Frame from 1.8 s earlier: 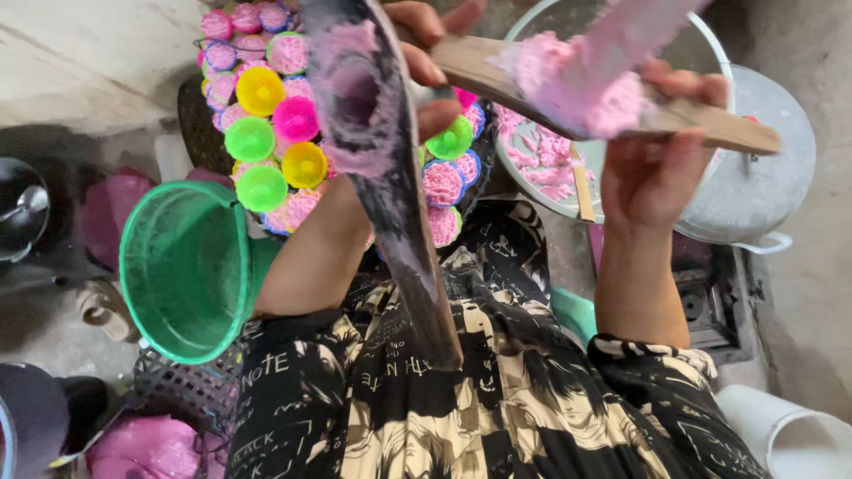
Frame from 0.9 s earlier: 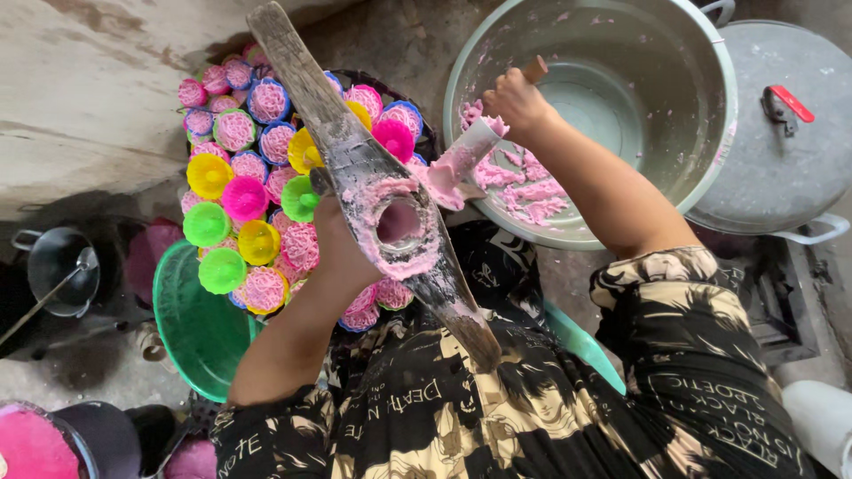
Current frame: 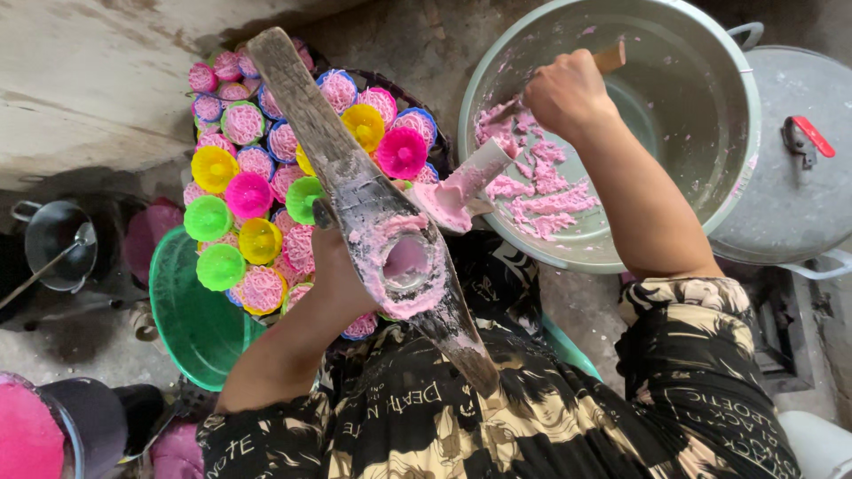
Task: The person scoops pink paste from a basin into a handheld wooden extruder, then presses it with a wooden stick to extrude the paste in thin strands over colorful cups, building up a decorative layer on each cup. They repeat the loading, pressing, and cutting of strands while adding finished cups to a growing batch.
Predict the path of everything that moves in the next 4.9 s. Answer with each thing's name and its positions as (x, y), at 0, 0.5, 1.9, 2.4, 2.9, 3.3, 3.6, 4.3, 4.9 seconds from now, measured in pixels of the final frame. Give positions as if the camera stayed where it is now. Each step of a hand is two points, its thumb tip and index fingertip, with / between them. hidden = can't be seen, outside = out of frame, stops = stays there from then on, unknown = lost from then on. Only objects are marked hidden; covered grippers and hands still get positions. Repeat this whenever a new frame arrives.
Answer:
wooden extruder handle with metal barrel: (406, 262) (421, 268) (428, 274) (423, 276) (418, 246) (443, 172) (526, 160) (527, 115) (516, 117)
wooden plunger with white rod: (446, 204) (448, 206) (451, 207) (451, 210) (453, 209) (481, 206) (499, 224) (511, 204) (505, 208)
flat wooden spatula: (559, 87) (596, 134) (561, 189) (550, 203) (597, 194) (729, 135) (728, 147) (770, 155) (697, 187)
left hand: (414, 256)/(414, 220) (433, 260)/(433, 228) (437, 258)/(440, 232) (435, 261)/(437, 235) (434, 247)/(425, 210) (451, 194)/(438, 150) (506, 171)/(507, 140) (507, 153)/(500, 123) (490, 138)/(491, 114)
right hand: (543, 95)/(548, 106) (588, 140)/(573, 139) (551, 195)/(547, 188) (534, 205)/(533, 209) (581, 192)/(565, 189) (769, 155)/(717, 162) (757, 159)/(748, 144) (736, 135)/(789, 128) (655, 194)/(683, 175)

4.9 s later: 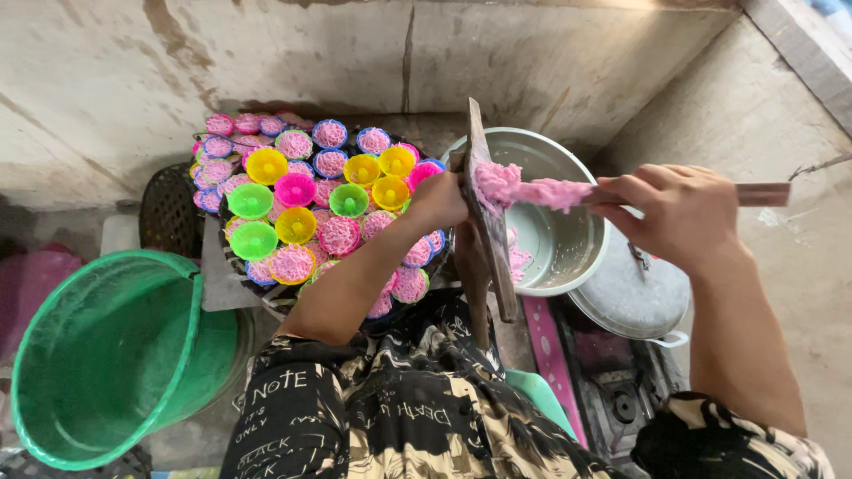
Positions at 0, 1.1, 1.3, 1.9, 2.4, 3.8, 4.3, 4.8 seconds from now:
wooden extruder handle with metal barrel: (485, 193) (488, 202) (476, 185) (502, 211) (487, 179) (452, 181) (466, 182) (424, 170)
wooden plunger with white rod: (471, 259) (472, 268) (474, 259) (476, 270) (513, 227) (475, 258) (479, 266) (454, 247)
flat wooden spatula: (619, 194) (589, 207) (640, 188) (589, 211) (550, 211) (543, 234) (558, 243) (573, 220)
left hand: (466, 204)/(466, 190) (464, 212)/(467, 200) (467, 207)/(465, 190) (488, 229)/(479, 208) (488, 181)/(485, 172) (451, 197)/(453, 194) (457, 196)/(455, 183) (435, 189)/(434, 171)
right hand: (595, 206)/(609, 194) (561, 213)/(554, 202) (614, 188)/(639, 184) (551, 218)/(548, 207) (550, 224)/(555, 222) (547, 240)/(556, 233) (556, 249)/(563, 240) (566, 228)/(576, 224)

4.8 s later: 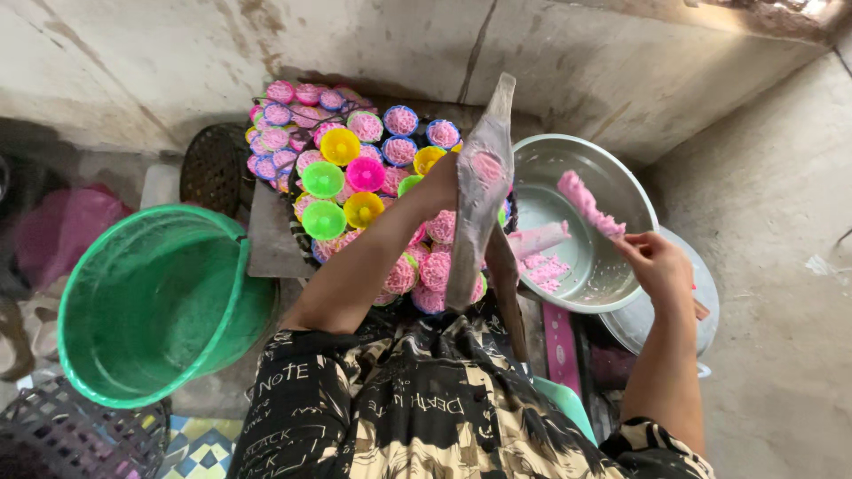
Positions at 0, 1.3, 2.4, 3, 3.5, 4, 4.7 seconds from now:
wooden extruder handle with metal barrel: (485, 169) (461, 202) (279, 302) (377, 188) (424, 187) (417, 195) (430, 194)
wooden plunger with white rod: (502, 250) (563, 194) (143, 284) (451, 153) (477, 144) (457, 161) (462, 169)
flat wooden spatula: (623, 239) (524, 275) stops
left hand: (492, 190)/(494, 171) (451, 219)/(445, 193) (226, 277)/(201, 230) (352, 198)/(359, 124) (341, 61)/(365, 89) (301, 75)/(349, 89) (309, 79)/(346, 81)
right hand: (614, 247)/(625, 244) (512, 255)/(588, 156) (409, 216)/(417, 211) (506, 216)/(429, 231) (545, 183)/(485, 234) (520, 194)/(484, 217) (525, 201)/(505, 211)

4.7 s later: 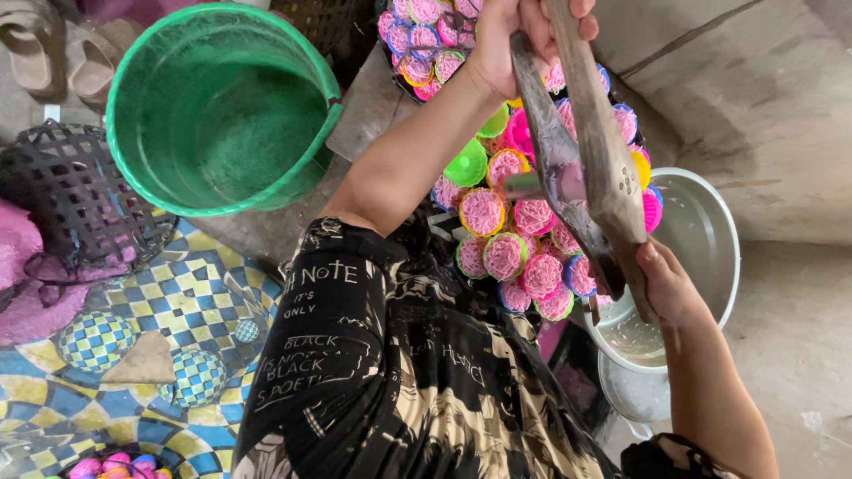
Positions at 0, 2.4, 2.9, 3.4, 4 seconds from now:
wooden extruder handle with metal barrel: (559, 180) (524, 152) (522, 150) (514, 132) (419, 170)
wooden plunger with white rod: (612, 176) (559, 145) (552, 143) (550, 130) (396, 105)
left hand: outside/(567, 2) outside outside outside (429, 136)/(426, 102)
right hand: (647, 244)/(608, 232) (606, 203)/(585, 223) (593, 204)/(576, 217) (577, 204)/(550, 214) (523, 158)/(530, 156)

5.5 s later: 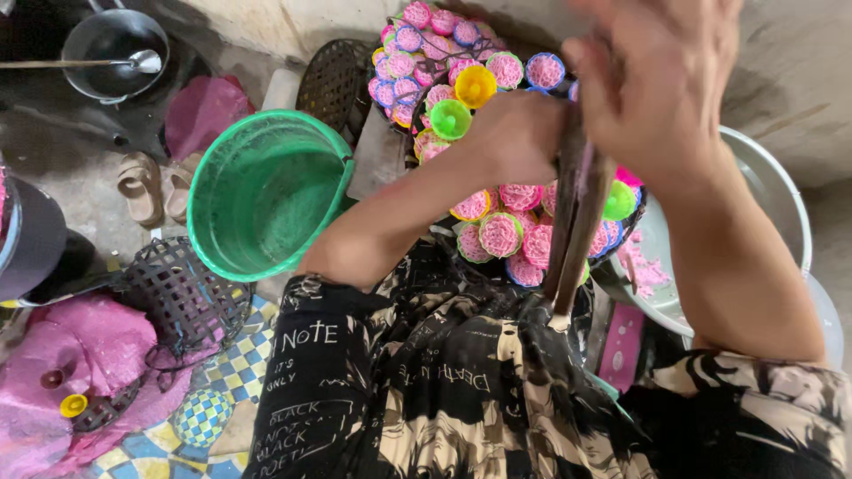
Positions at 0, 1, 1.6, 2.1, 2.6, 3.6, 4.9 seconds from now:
wooden extruder handle with metal barrel: (566, 166) (629, 255) (572, 83) (615, 227) (604, 255) (610, 262) (550, 231)
wooden plunger with white rod: (595, 166) (849, 416) (721, 181) (658, 229) (644, 240) (647, 237) (616, 246)
flat wooden spatula: (631, 279) (631, 279) (631, 279) (659, 294) (615, 301) (573, 271) (611, 263)
left hand: (558, 160)/(553, 141) (602, 266)/(600, 252) (646, 147)/(663, 94) (615, 243)/(631, 203) (610, 253)/(624, 234) (613, 261)/(636, 233) (591, 232)/(596, 200)
right hand: (555, 58)/(584, 1) (845, 350)/outside (676, 248)/(690, 217) (648, 289)/(635, 282) (595, 297)/(579, 287) (558, 268)/(552, 268) (601, 267)/(590, 253)

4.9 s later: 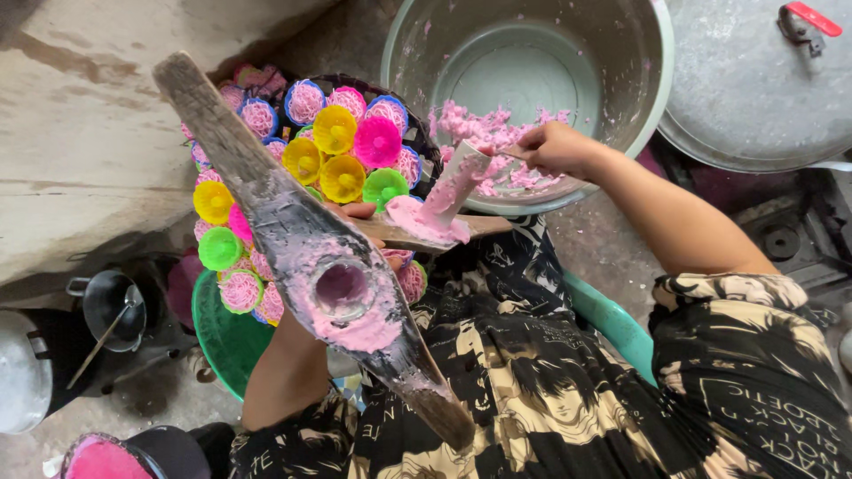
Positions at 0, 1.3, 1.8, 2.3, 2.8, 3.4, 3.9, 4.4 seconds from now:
wooden extruder handle with metal barrel: (341, 286) (487, 149) (457, 134) (494, 136) (487, 140) (494, 135) (495, 110) (444, 103)
wooden plunger with white rod: (423, 229) (481, 222) (478, 209) (500, 221) (499, 217) (505, 221) (515, 192) (509, 189)
flat wooden spatula: (530, 156) (583, 203) (679, 108) (573, 207) (658, 115) (580, 160) (520, 138) (563, 175)
left hand: (378, 252)/(374, 205) (470, 166)/(456, 143) (457, 152)/(445, 131) (475, 155)/(469, 139) (476, 159)/(461, 138) (484, 157)/(474, 133) (471, 123)/(466, 102) (443, 118)/(440, 107)
right hand: (527, 164)/(512, 156) (524, 219)/(539, 217) (628, 138)/(665, 95) (518, 212)/(495, 209) (627, 152)/(676, 100) (498, 202)/(502, 190) (532, 154)/(533, 142) (542, 185)/(555, 172)

